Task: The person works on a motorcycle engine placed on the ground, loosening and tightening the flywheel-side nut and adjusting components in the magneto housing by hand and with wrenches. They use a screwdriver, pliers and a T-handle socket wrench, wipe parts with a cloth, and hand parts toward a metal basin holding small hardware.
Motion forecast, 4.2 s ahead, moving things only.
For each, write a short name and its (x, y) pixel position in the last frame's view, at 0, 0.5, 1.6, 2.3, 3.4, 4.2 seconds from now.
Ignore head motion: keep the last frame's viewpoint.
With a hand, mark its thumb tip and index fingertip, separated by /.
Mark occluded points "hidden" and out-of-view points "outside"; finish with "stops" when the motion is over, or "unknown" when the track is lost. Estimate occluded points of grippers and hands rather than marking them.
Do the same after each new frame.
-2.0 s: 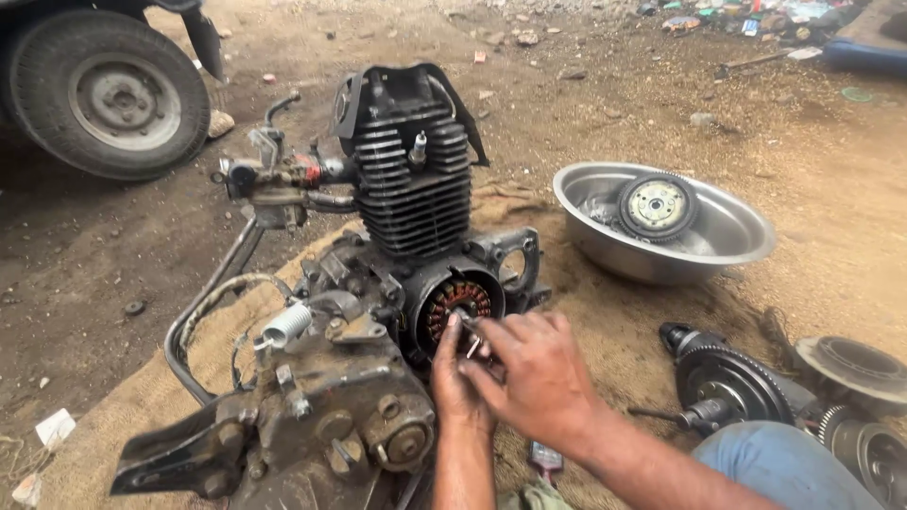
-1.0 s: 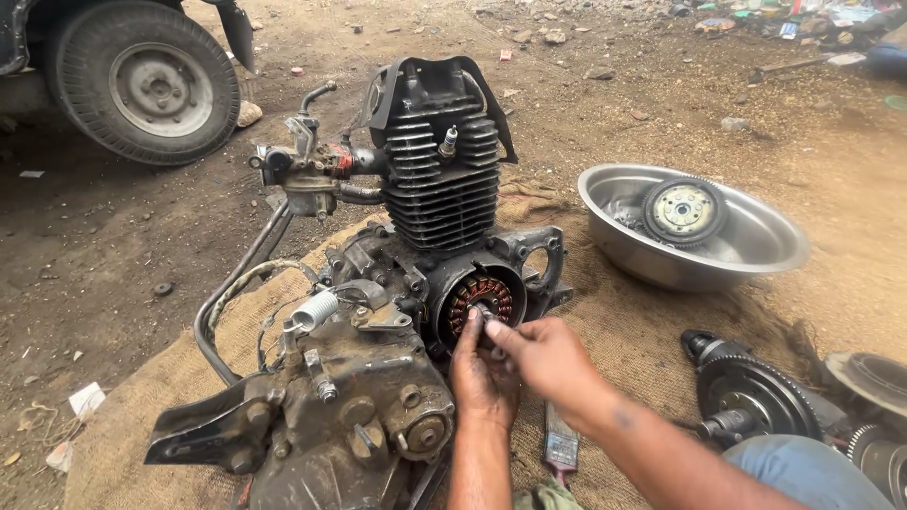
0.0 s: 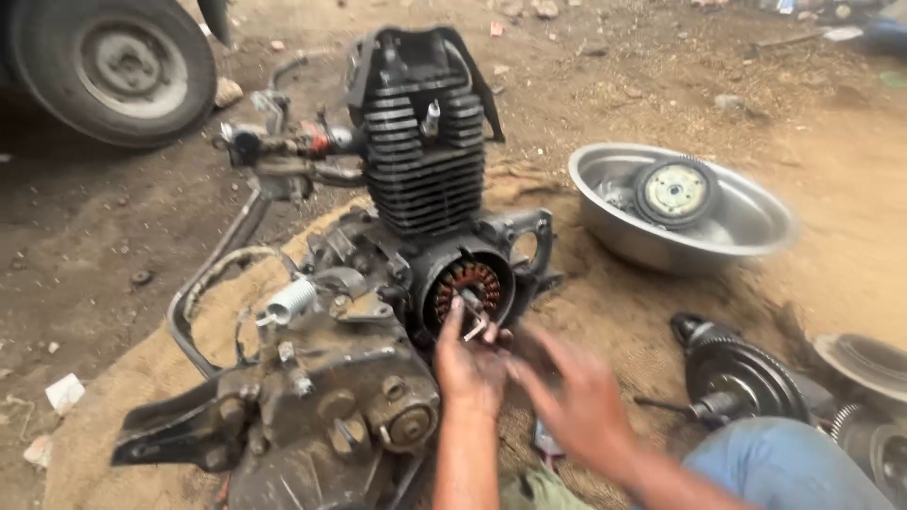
metal L-shaped hex key: (475, 330) (473, 339) hidden (519, 313) (496, 282) (499, 274)
green cloth rag: (539, 494) (552, 378) (516, 308) (534, 385) stops
left hand: (457, 302)/(472, 305) (451, 308)/(464, 311) (470, 294)/(498, 286) (523, 332)/(513, 335) (487, 299)/(493, 297) (495, 301)/(500, 297)
right hand: (508, 382)/(522, 353) (544, 353)/(547, 342) (518, 343)/(543, 332) (571, 316)/(544, 296) (515, 263)/(512, 254) (501, 278)/(524, 250)

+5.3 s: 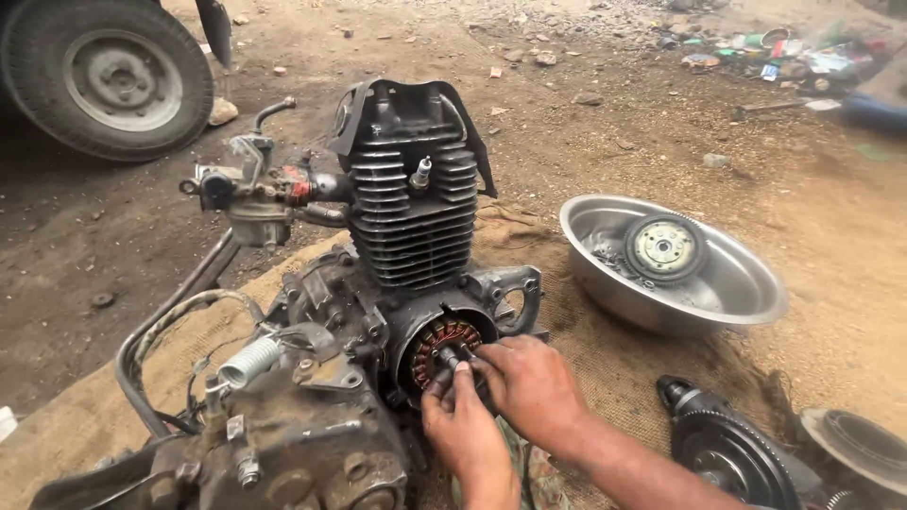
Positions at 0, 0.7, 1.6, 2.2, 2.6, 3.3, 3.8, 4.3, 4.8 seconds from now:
left hand: (462, 367)/(460, 366) (463, 368)/(476, 356) (465, 372)/(471, 357) (471, 355)/(471, 344) (478, 361)/(470, 350) (473, 379)/(464, 364) (461, 380)/(465, 372) (439, 385)/(453, 371) (437, 380)/(450, 369)
right hand: (484, 364)/(483, 350) (484, 375)/(476, 348) (486, 361)/(471, 335) (468, 331)/(476, 316) (471, 325)/(485, 319) (483, 351)/(473, 335) (474, 351)/(465, 339) (470, 398)/(456, 380) (469, 398)/(455, 383)

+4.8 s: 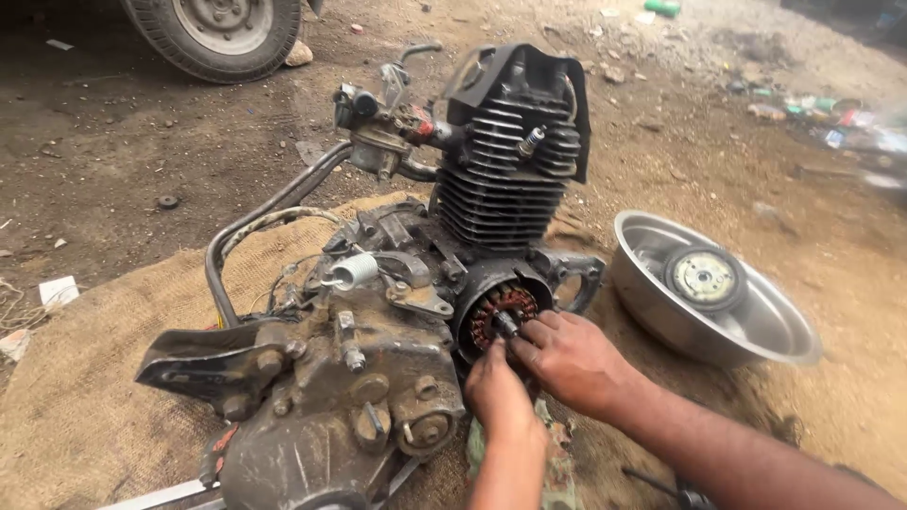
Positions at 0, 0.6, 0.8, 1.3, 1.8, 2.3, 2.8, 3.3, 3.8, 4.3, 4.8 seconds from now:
left hand: (492, 342)/(505, 335) (503, 349)/(517, 335) (504, 352)/(519, 340) (501, 349)/(518, 351) (503, 349)/(515, 351) (550, 363)/(535, 368) (540, 369)/(540, 375) (521, 360)/(534, 359) (509, 356)/(516, 358) (506, 357)/(521, 358) (516, 359)/(527, 355)
right hand: (532, 361)/(520, 344) (551, 383)/(547, 373) (558, 382)/(560, 370) (572, 374)/(572, 361) (572, 376)/(572, 368) (544, 380)/(533, 375) (567, 400)/(561, 385) (593, 388)/(588, 362) (594, 364)/(577, 350) (576, 349)/(561, 342) (573, 349)/(560, 338)

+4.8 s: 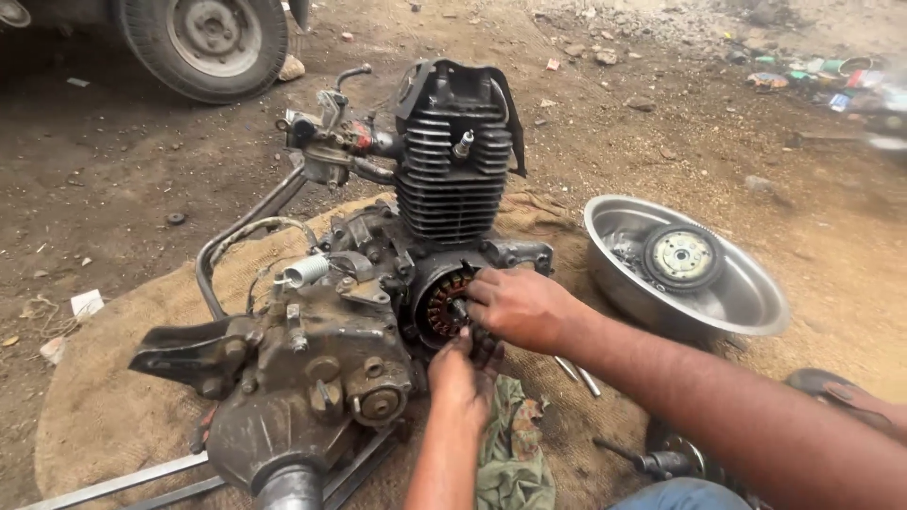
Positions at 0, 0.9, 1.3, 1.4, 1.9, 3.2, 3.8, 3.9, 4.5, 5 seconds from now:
metal L-shaped hex key: hidden (478, 318) (473, 323) (473, 320) (471, 320) (470, 322) (476, 305) (466, 295) stops
left hand: (465, 331)/(475, 327) (464, 334)/(474, 336) (461, 330)/(471, 327) (461, 328)/(472, 329) (458, 324)/(472, 316) (453, 320)/(467, 325) (450, 303)/(458, 317) (445, 300)/(460, 310) stops
right hand: (491, 315)/(481, 307) (490, 313)/(484, 295) (480, 313)/(483, 299) (479, 316)/(489, 301) (479, 310)/(484, 300) (488, 330)/(471, 308) (482, 311)/(467, 287) (475, 304)/(460, 281) (465, 296)/(470, 285) (461, 289)/(467, 264)

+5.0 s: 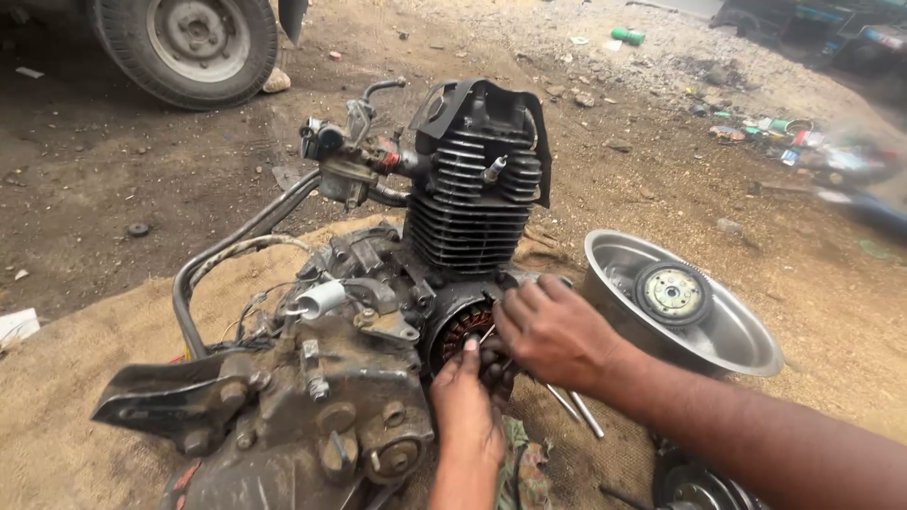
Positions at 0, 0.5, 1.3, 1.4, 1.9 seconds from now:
metal L-shaped hex key: (486, 336) (486, 334) (519, 324) stops
green cloth rag: (524, 468) (524, 468) (524, 468) (525, 487) outside
left hand: (470, 344)/(485, 350) (477, 345)/(483, 341) outside/(528, 471) outside/(530, 486) (476, 490)/(491, 493)
right hand: (503, 333)/(508, 305) (502, 328)/(510, 300) (581, 386)/(582, 337) (624, 481)/(619, 442) outside

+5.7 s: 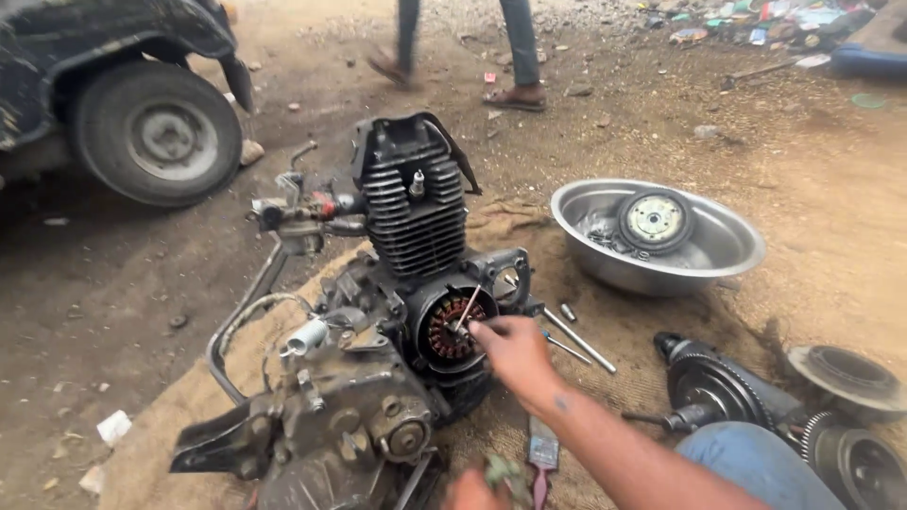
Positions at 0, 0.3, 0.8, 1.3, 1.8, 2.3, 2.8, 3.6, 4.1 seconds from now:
metal L-shaped hex key: (469, 307) (469, 307) (469, 307) (469, 307) (469, 307) (469, 307) (447, 326) (456, 305) (449, 307)
green cloth rag: (503, 479) (501, 450) (468, 277) (476, 270) (489, 292) (486, 319) (533, 468) (532, 467) (524, 469)
left hand: (505, 484)/(485, 462) (459, 430)/(485, 435) (499, 455)/(491, 447) (531, 466)/(526, 464) (524, 455)/(519, 453) (494, 445)/(483, 441) (514, 480)/(505, 457) stops
right hand: (475, 331)/(478, 342) (490, 445)/(487, 421) (458, 322)/(450, 300) (449, 331)/(468, 295) (449, 324)/(473, 306) (488, 316)/(495, 284) (429, 340)/(435, 330) (441, 333)/(435, 320) (449, 335)/(434, 322)

